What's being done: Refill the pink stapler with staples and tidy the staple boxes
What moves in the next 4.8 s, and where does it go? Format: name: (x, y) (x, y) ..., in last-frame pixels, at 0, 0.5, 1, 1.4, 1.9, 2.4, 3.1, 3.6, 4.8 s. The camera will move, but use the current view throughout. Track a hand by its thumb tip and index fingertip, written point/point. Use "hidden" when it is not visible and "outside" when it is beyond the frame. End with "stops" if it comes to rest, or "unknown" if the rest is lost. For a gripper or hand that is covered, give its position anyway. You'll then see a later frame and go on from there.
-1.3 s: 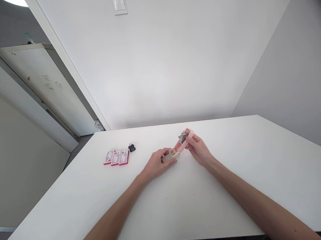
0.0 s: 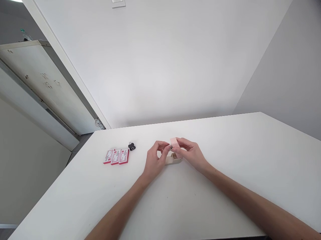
pink and cream stapler: (175, 152) (177, 149) (179, 149) (179, 147) (180, 147) (178, 147) (184, 147) stops
red and white staple box: (124, 156) (124, 156) (124, 156) (124, 156) (124, 156) (124, 156) (141, 173) (159, 162) (163, 166)
left hand: (170, 146)/(169, 147) (170, 150)/(170, 150) (175, 159)/(173, 153) (168, 153)/(168, 149) (169, 152)/(168, 145) (152, 146)/(151, 140) (142, 176)/(137, 166) (161, 165)/(154, 152) (165, 171)/(162, 158)
right hand: (173, 148)/(174, 151) (180, 139)/(176, 136) (192, 128)/(187, 129) (197, 129)/(196, 130) (197, 133)/(196, 131) (179, 153)/(177, 156) (176, 158)/(174, 163) (168, 161)/(165, 163) (169, 163)/(166, 165)

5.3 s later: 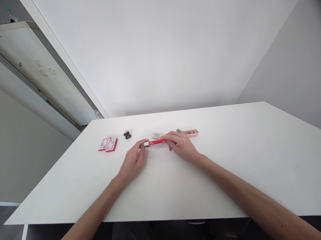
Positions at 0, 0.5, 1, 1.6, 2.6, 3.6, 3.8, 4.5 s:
red and white staple box: (156, 143) (154, 146) (155, 146) (157, 144) (155, 146) (135, 149) (133, 148) hidden
strip of metal staples: hidden hidden (150, 158) (150, 173) stops
left hand: (145, 147)/(149, 141) (144, 149)/(151, 144) (149, 149)/(153, 144) (145, 146)/(149, 151) (146, 147)/(145, 140) (139, 146)/(136, 140) (136, 147)/(137, 141) (133, 147)/(135, 141)
right hand: (167, 140)/(160, 142) (167, 141)/(157, 146) (166, 140)/(158, 145) (165, 141)/(158, 139) (162, 141)/(155, 139) (161, 145)/(158, 142) (161, 147)/(157, 144) (155, 174)/(149, 166)

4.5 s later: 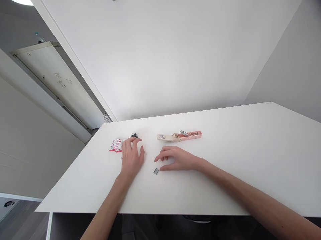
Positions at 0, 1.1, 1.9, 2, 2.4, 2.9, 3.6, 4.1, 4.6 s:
pink and cream stapler: (180, 137) (179, 133) (173, 135) stops
strip of metal staples: (156, 171) (163, 142) (188, 119) (188, 121) (181, 126) (180, 127) (178, 129) stops
left hand: (141, 147)/(142, 141) (161, 144)/(164, 139) (160, 143)/(160, 138) (159, 142)/(160, 138) (159, 142)/(159, 137) stops
right hand: (161, 171)/(156, 164) (166, 144)/(163, 142) (191, 117)/(188, 120) (191, 116)/(186, 118) (181, 124)/(181, 123) (181, 127)/(178, 127) (181, 129)/(176, 130) stops

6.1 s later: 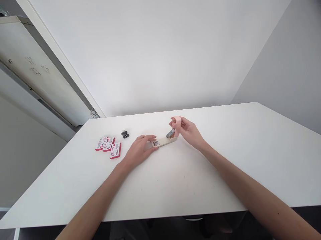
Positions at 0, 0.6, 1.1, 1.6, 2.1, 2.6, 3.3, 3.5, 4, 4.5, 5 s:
pink and cream stapler: (170, 135) (166, 140) (166, 141) (168, 134) (168, 136) (165, 135) (164, 141) (164, 145) stops
red and white staple box: (116, 150) (116, 150) (116, 150) (116, 150) (116, 150) (116, 150) (145, 153) (149, 153) (160, 162) stops
red and white staple box: (109, 143) (109, 143) (109, 143) (109, 143) (109, 143) (109, 143) (109, 143) (109, 143) (109, 143) (121, 152) (128, 160)
red and white staple box: (101, 143) (101, 143) (101, 143) (101, 143) (101, 143) (101, 143) (101, 143) (101, 143) (101, 143) (112, 151) (118, 163)
left hand: (157, 147)/(156, 138) (161, 152)/(160, 140) (161, 150)/(158, 137) (153, 144)/(152, 133) (151, 142)/(150, 133) (147, 149)/(149, 142) (138, 167)/(139, 152) (141, 167)/(144, 154) (131, 159)/(131, 149) (121, 164)/(122, 149) (131, 167)/(133, 149)
right hand: (173, 123)/(171, 122) (165, 138)/(159, 130) (163, 143)/(157, 135) (166, 137)/(163, 128) (169, 129)/(167, 121) (162, 138)/(164, 122) (163, 136)/(160, 132) (163, 137)/(159, 133) (167, 130)/(165, 132) (167, 132)/(165, 134) (166, 133)/(165, 135)

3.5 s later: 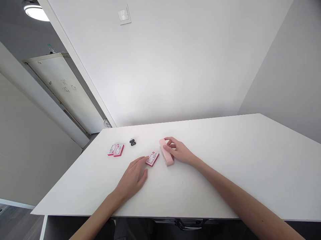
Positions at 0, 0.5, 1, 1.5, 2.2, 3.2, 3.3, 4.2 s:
red and white staple box: (152, 158) (158, 164) stops
red and white staple box: (119, 150) (119, 150) (131, 157) (135, 164) (155, 159) (157, 158) stops
red and white staple box: (112, 150) (112, 150) (124, 156) (128, 166) (149, 159) (157, 165) stops
left hand: (146, 171)/(149, 159) (138, 163)/(139, 154) (130, 167)/(131, 155) (138, 170)/(140, 155) (162, 169)/(157, 146) (157, 153)/(153, 146) (158, 152)/(154, 146) (160, 169)/(156, 146)
right hand: (165, 145)/(163, 142) (169, 139)/(168, 141) (169, 141)/(168, 143) (169, 142)/(168, 143) (169, 142)/(168, 144) (166, 147)/(165, 143) stops

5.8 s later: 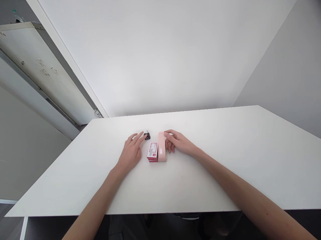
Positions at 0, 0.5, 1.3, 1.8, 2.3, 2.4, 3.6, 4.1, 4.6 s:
pink and cream stapler: (162, 147) (162, 147) hidden hidden hidden (226, 145) (226, 138) stops
red and white staple box: (153, 161) (153, 161) (153, 162) (175, 157) (211, 144) stops
red and white staple box: (152, 150) (152, 150) (153, 154) (174, 151) (214, 140) (213, 137) (217, 137) stops
red and white staple box: (152, 159) (152, 159) (153, 159) (174, 155) (211, 142) (209, 139) (213, 141) stops
black binder clips: (147, 135) (155, 139) hidden hidden (203, 127) (203, 127) (198, 127) (207, 129) (209, 130)
left hand: (137, 148)/(147, 136) (142, 151)/(152, 137) (132, 146)/(138, 137) (134, 146)/(139, 139) (137, 144)/(138, 138) (137, 144)/(138, 138) (138, 144)/(140, 141) stops
right hand: (164, 133)/(162, 137) (164, 132)/(162, 138) (148, 167)/(147, 153) (172, 158)/(168, 152) (210, 147)/(203, 141) (208, 141)/(203, 136) (199, 128)/(201, 127) (202, 127)/(201, 126) (204, 129)/(206, 129)

